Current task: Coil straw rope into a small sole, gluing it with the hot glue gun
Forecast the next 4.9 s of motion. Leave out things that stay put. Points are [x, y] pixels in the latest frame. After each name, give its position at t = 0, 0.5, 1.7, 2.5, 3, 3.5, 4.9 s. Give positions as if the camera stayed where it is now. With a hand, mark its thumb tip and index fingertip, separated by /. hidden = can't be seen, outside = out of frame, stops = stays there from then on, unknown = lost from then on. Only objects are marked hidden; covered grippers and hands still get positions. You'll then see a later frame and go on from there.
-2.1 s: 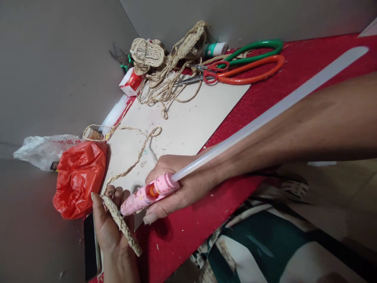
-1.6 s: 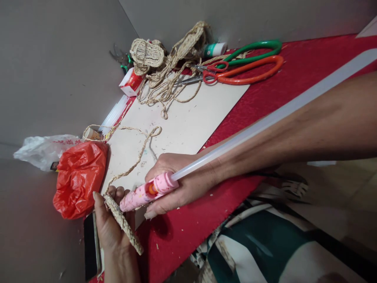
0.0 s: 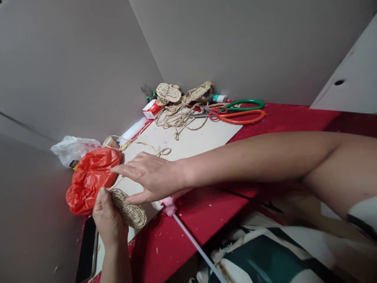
braided straw rope strand: [160, 153] [142, 176] [158, 160] stops
right hand: [128, 199]/[114, 173] [134, 193]/[120, 180] [132, 189]/[120, 185] [132, 190]/[120, 187] [130, 192]/[119, 187] [131, 192]/[130, 193] [133, 194]/[131, 197]

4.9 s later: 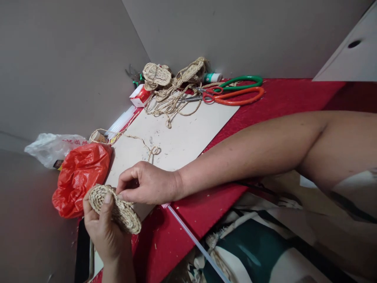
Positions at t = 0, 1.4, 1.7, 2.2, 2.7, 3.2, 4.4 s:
coiled straw sole: [116, 208] [109, 202] [111, 203] [115, 201] [124, 204] [125, 204] [106, 204]
left hand: [110, 194]/[99, 191] [108, 195]/[103, 186] [108, 195]/[103, 186] [115, 194]/[109, 182] [106, 198]/[106, 196] [106, 198]/[105, 196] [101, 195]/[96, 187]
right hand: [122, 197]/[120, 200] [111, 191]/[116, 189] [114, 189]/[115, 190] [112, 195]/[113, 186] [119, 198]/[118, 193] [113, 201]/[114, 189] [120, 199]/[110, 189]

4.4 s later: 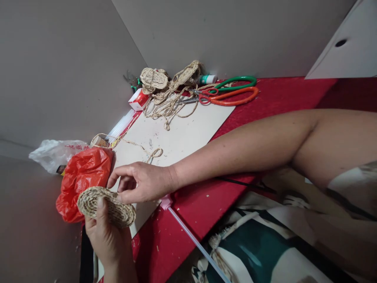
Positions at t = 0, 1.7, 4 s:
coiled straw sole: [107, 207] [102, 204] [120, 202]
pink hot glue gun: [165, 202] [165, 202] [147, 176]
left hand: [103, 198]/[98, 191] [96, 193]/[100, 192] [115, 193]/[115, 188]
right hand: [121, 201]/[112, 193] [131, 179]/[119, 175] [149, 190]/[147, 187]

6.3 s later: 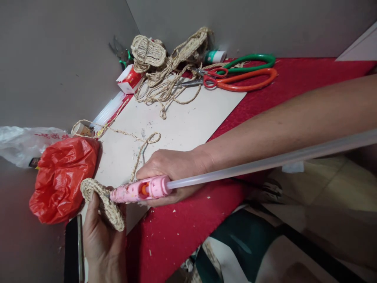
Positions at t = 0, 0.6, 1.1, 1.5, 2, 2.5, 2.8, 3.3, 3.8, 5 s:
coiled straw sole: [104, 203] [102, 203] [83, 212] [72, 226] [78, 223] [83, 221] [86, 217] [86, 219] [89, 215] [98, 214]
pink hot glue gun: [143, 189] [144, 193] [161, 205] [165, 213] stops
braided straw rope strand: [140, 154] [140, 154] [140, 154] [140, 154] [124, 210] [132, 205] [134, 205] [137, 205] [130, 207] [138, 212]
left hand: [94, 192]/[97, 186] [92, 194]/[95, 188] [71, 203]/[78, 198] [60, 221]/[69, 210] [70, 216]/[75, 209] [79, 215]/[84, 209] [84, 211]/[89, 206] [89, 208]/[89, 208] [79, 208]/[86, 202] [105, 202]/[100, 191]
right hand: [146, 203]/[157, 191] [150, 205]/[161, 190] [168, 200]/[163, 193] [106, 225]/[97, 205] [93, 232]/[123, 228] [102, 217]/[133, 218] [104, 218]/[133, 218] [106, 217]/[132, 218] [100, 205]/[109, 200] [108, 206]/[114, 201]

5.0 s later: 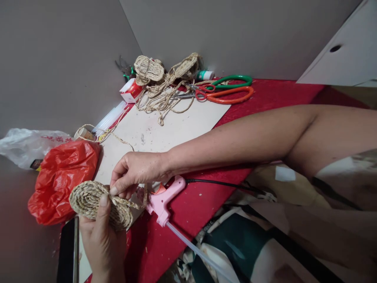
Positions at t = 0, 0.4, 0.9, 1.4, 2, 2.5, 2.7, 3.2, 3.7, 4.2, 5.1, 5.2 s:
coiled straw sole: [101, 204] [95, 205] [100, 202] [107, 200] [96, 206] [75, 215] [73, 215] [77, 215] [82, 213] [74, 180] [59, 214] [58, 213]
braided straw rope strand: [137, 206] [134, 205] [137, 205] [141, 201] [136, 203] [116, 201] [115, 201] [131, 204] [137, 168] [113, 154] stops
left hand: [108, 194]/[103, 186] [93, 196]/[91, 189] [100, 192]/[99, 185] [109, 191]/[111, 191] [92, 194]/[93, 194] [65, 211]/[74, 200] [66, 211]/[76, 202] [67, 210]/[70, 204] [67, 208]/[82, 197] [34, 224]/[57, 221] [47, 243]/[73, 191] [46, 243]/[77, 189]
right hand: [111, 198]/[116, 193] [106, 190]/[111, 194] [110, 194]/[115, 190] [118, 189]/[118, 195] [107, 187]/[110, 196] [109, 204]/[127, 208] [107, 208]/[128, 208] [110, 211]/[133, 209] [112, 224]/[123, 217] [101, 188]/[108, 192] [101, 214]/[109, 223] [100, 213]/[108, 223]

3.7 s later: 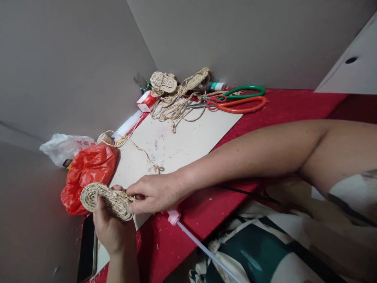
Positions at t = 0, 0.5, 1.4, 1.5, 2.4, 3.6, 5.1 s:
coiled straw sole: [108, 201] [104, 174] [94, 198] [93, 198] [53, 207] [130, 177] [141, 186]
braided straw rope strand: [154, 167] [136, 155] [136, 155] [136, 155] [140, 164] [134, 145] [134, 145]
left hand: [97, 196]/[107, 190] [75, 205]/[89, 206] [87, 217]/[102, 183] [86, 217]/[105, 182] [50, 213]/[59, 199] [136, 187]/[119, 172] [128, 187]/[127, 185]
right hand: [131, 213]/[140, 209] [123, 183]/[129, 187] [123, 203]/[129, 211] [123, 202]/[129, 211] [131, 152]/[125, 147] [128, 175]/[123, 162] [136, 183]/[134, 182]

